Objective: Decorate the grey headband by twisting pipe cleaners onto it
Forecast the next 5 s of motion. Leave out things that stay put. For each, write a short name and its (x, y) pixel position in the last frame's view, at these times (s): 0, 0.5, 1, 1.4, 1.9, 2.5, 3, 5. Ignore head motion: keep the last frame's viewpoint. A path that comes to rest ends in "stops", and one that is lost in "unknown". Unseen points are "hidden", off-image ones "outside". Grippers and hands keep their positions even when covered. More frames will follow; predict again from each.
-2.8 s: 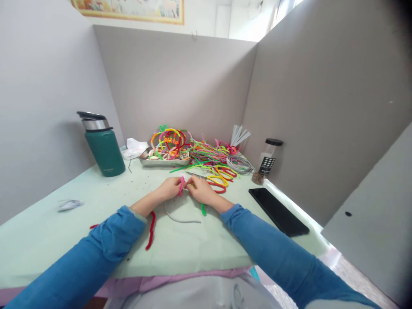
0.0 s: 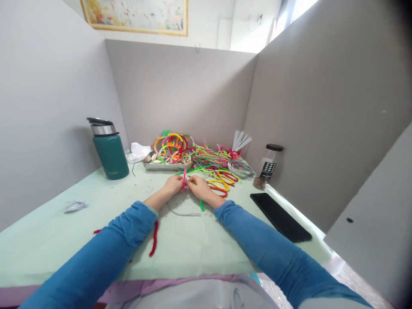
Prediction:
pink pipe cleaner: (184, 179) (187, 178) (191, 177) (190, 176) (192, 169) (187, 165) (187, 170) (189, 177)

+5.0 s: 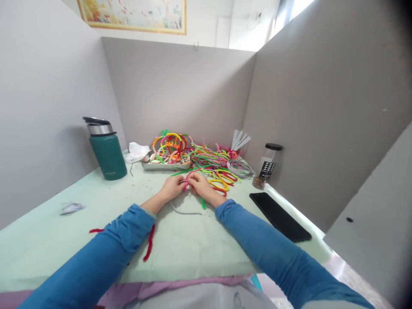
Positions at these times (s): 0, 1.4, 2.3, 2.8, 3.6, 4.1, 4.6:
pink pipe cleaner: (188, 178) (182, 184) stops

